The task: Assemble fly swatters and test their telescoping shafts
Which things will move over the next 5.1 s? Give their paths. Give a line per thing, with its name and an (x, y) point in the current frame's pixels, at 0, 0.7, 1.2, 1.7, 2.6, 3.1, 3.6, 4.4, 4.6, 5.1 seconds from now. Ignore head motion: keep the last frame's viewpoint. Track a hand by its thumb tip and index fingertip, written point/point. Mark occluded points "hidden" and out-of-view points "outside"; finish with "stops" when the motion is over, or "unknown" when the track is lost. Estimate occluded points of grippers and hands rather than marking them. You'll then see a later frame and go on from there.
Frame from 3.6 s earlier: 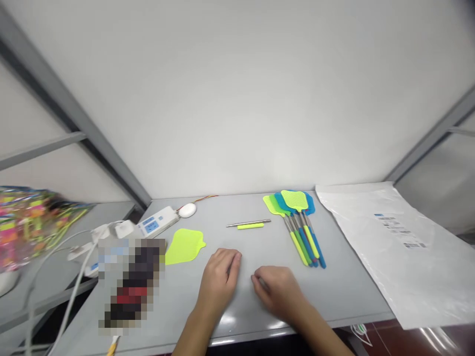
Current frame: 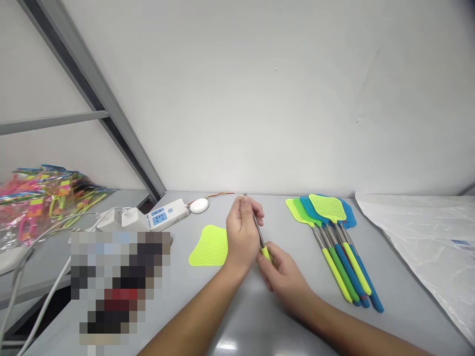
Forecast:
neon yellow mesh swatter head: (211, 247) (211, 247) (211, 247) (211, 247) (223, 247) (223, 249) (222, 252) (217, 238) (221, 232) (218, 231)
telescoping metal shaft: (258, 228) (265, 226) (272, 225) (277, 235) (259, 252) (256, 252) (254, 251) (258, 244) (261, 240) (262, 233)
neon yellow handle grip: (268, 257) (275, 253) (281, 251) (287, 277) hidden hidden hidden hidden hidden hidden
left hand: (246, 198)/(258, 213) (258, 201)/(268, 218) (262, 206)/(273, 221) (267, 214)/(270, 234) (240, 265)/(238, 238) (238, 266)/(238, 248) (234, 264)/(236, 249) (240, 252)/(240, 250) (244, 246)/(242, 246) (244, 238)/(241, 237)
right hand: (259, 254)/(268, 268) (266, 246)/(274, 264) (269, 243)/(276, 261) (276, 243)/(277, 275) (275, 267)/(273, 270) (271, 267)/(266, 265) (274, 265)/(267, 262) (277, 256)/(267, 251) (281, 252)/(270, 247) (283, 249)/(273, 242)

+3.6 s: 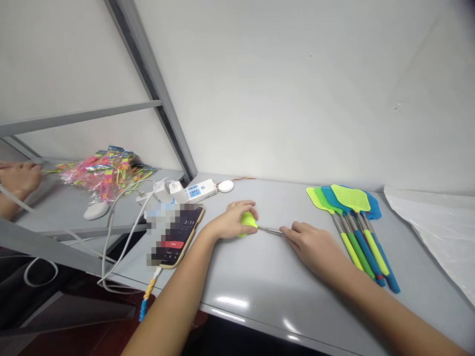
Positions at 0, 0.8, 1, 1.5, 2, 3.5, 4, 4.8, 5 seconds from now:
neon yellow mesh swatter head: (246, 222) (242, 209) (247, 204) (244, 202) (243, 205) (266, 151) (276, 150) (273, 166) (266, 174)
telescoping metal shaft: (271, 230) (276, 224) (280, 220) (282, 214) (287, 216) (285, 207) (291, 202) (283, 208) (280, 209)
neon yellow handle grip: hidden hidden hidden hidden hidden (292, 233) (297, 227) (293, 248) (293, 248)
left hand: (256, 232)/(257, 221) (262, 223)/(262, 221) (266, 217)/(264, 217) (267, 211)/(264, 209) (273, 212)/(270, 214) (283, 175)/(290, 189) (291, 185)/(299, 199) (279, 193)/(287, 199) (276, 196)/(283, 199)
right hand: (292, 237)/(285, 235) (295, 229)/(286, 225) (299, 226)/(288, 222) (301, 223)/(292, 218) (308, 223)/(300, 221) (286, 231)/(287, 246) (290, 222)/(290, 237) (282, 227)/(280, 243) (282, 227)/(280, 241)

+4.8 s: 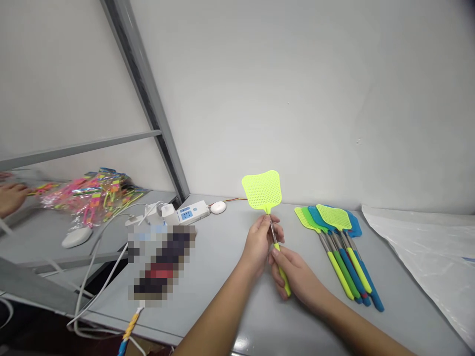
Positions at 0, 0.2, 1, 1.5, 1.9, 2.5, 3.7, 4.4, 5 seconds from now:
neon yellow mesh swatter head: (262, 190) (256, 197) (248, 199) (255, 203) (257, 205) (249, 201) (217, 178) (175, 157) (151, 133)
telescoping metal shaft: (272, 229) (270, 230) (273, 231) (284, 246) (284, 244) (280, 251) (274, 233) (252, 224) (246, 211)
neon yellow handle grip: (283, 270) (283, 269) (290, 255) (304, 274) (312, 295) (329, 339) hidden hidden hidden
left hand: (268, 215)/(276, 221) (266, 218)/(273, 221) (262, 217)/(271, 221) (266, 214)/(279, 219) (271, 217)/(285, 227) (258, 211)/(270, 221) (275, 226)/(288, 242) (260, 225)/(274, 239) (257, 215)/(277, 225)
right hand: (272, 249)/(270, 265) (272, 249)/(271, 264) (284, 254)/(299, 277) (297, 271)/(312, 300) (288, 253)/(297, 278) (281, 257)/(294, 287) (293, 259)/(313, 284) (313, 281)/(332, 303) (328, 280)/(347, 304)

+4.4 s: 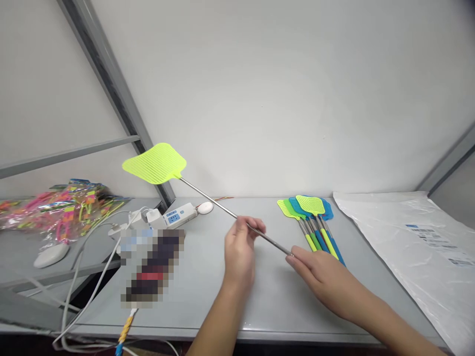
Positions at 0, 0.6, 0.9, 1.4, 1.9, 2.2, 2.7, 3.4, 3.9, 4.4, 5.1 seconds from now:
neon yellow mesh swatter head: (157, 163) (131, 143) (109, 126) (124, 115) (133, 94) (135, 109) (138, 115) (142, 122) (156, 93) (148, 112) (153, 146)
telescoping metal shaft: (236, 218) (229, 207) (214, 193) (218, 180) (200, 159) (192, 162) (183, 171) (202, 176) (212, 165) (211, 178) (227, 198)
neon yellow handle grip: hidden hidden hidden hidden hidden (312, 216) (310, 224) (311, 231) (303, 234) (301, 238) (304, 240)
left hand: (242, 217)/(255, 228) (239, 210)/(257, 216) (220, 191)/(233, 201) (259, 190)/(272, 200) (251, 176)/(263, 186) (240, 177)/(250, 186) (259, 198)/(258, 201) (234, 188)/(241, 203) (278, 205)/(271, 222) (255, 195)/(254, 213) (232, 190)/(240, 205)
right hand: (289, 258)/(306, 274) (301, 255)/(317, 272) (299, 246)/(313, 261) (298, 223)/(307, 234) (303, 214)/(313, 223) (309, 216)/(318, 225) (305, 223)/(303, 226) (304, 230)/(306, 238) (296, 232)/(303, 246) (293, 237)/(305, 250) (296, 239)/(307, 251)

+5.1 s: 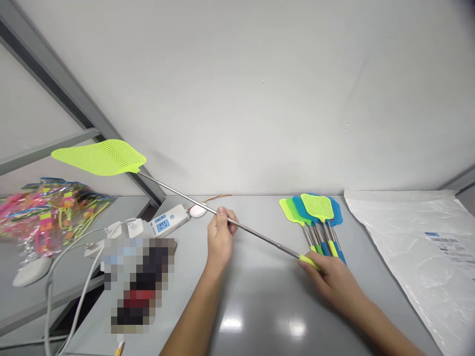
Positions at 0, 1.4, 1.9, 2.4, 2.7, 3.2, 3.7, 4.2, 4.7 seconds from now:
neon yellow mesh swatter head: (102, 157) (210, 201) (247, 211) (248, 211) (257, 211) (296, 195) (297, 202) (303, 200) (303, 200)
telescoping metal shaft: (219, 215) (268, 238) (286, 244) (281, 247) (288, 248) (314, 226) stops
neon yellow handle grip: (310, 263) (307, 261) (304, 259) (302, 269) (306, 270) (328, 251) (319, 239) (328, 252) (328, 252)
left hand: (224, 208)/(235, 225) (252, 224)/(271, 230) (244, 217)/(254, 213) (252, 217)/(261, 216) (261, 217)/(267, 217) (304, 212)/(303, 211) (310, 237)/(316, 225) (313, 239)/(323, 228) (316, 246)/(320, 233)
right hand: (301, 263)/(313, 276) (301, 262)/(312, 279) (299, 259)/(307, 276) (296, 266)/(294, 271) (302, 271)/(298, 263) (326, 252)/(320, 240) (322, 242)/(318, 236) (325, 248)/(326, 249) (347, 252)/(344, 249)

